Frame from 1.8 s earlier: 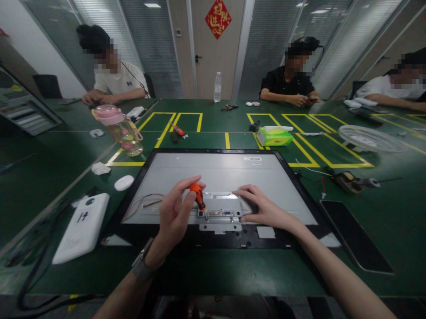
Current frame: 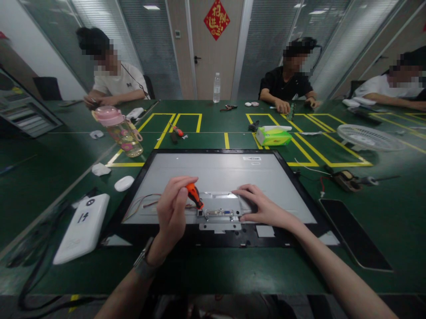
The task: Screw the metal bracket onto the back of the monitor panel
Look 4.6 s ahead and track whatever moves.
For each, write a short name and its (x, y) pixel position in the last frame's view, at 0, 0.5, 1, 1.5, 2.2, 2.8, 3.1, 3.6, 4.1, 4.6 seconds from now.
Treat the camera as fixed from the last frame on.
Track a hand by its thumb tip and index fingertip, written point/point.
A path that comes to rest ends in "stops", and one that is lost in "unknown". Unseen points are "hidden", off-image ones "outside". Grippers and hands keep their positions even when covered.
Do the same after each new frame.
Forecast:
left hand: (183, 189)/(197, 182) (186, 191)/(198, 180) (190, 193)/(199, 184) (192, 193)/(201, 183) (186, 192)/(198, 182) (188, 193)/(196, 184) (190, 193)/(198, 181) (189, 194)/(199, 183) (196, 195)/(199, 188) (191, 193)/(197, 181)

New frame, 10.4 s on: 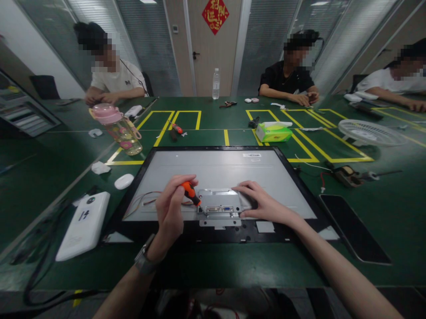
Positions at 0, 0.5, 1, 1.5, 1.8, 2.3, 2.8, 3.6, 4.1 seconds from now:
left hand: (180, 187)/(194, 179) (179, 186)/(191, 177) (188, 188)/(194, 177) (192, 192)/(197, 183) (189, 190)/(197, 181) (187, 190)/(196, 182) (185, 189)/(197, 178) (187, 189)/(197, 181) (182, 188)/(195, 179)

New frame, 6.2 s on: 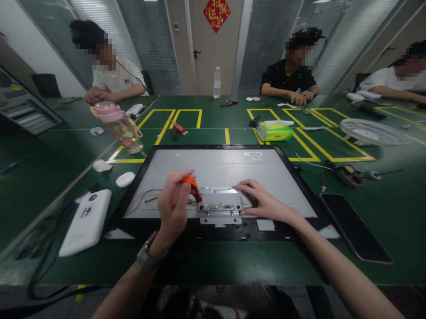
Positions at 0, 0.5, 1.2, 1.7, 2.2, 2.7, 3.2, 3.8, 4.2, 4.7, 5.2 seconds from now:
left hand: (188, 184)/(193, 173) (192, 187)/(198, 180) (191, 186)/(198, 172) (192, 187)/(199, 178) (191, 186)/(196, 175) (179, 179)/(190, 169) (189, 185)/(197, 179) (187, 186)/(200, 177) (186, 188)/(200, 176) (202, 192)/(204, 178) (195, 195)/(198, 179)

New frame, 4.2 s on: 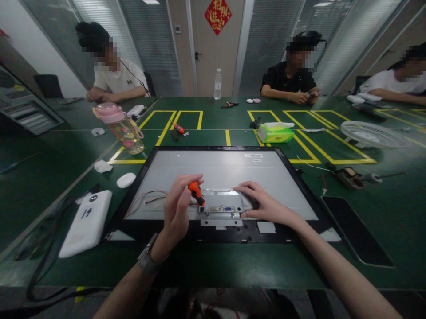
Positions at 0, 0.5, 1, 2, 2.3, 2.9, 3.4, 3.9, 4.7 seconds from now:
orange and black screwdriver: (198, 193) (200, 195) (198, 195) (218, 200) (218, 201) (229, 206) (232, 206) (220, 198) (221, 200)
left hand: (187, 190)/(201, 178) (203, 194)/(206, 179) (196, 197)/(199, 180) (213, 198)/(215, 187) (214, 198)/(216, 188) (227, 204)/(238, 196) (239, 206)/(244, 200) (217, 186)/(222, 179) (212, 185)/(219, 175)

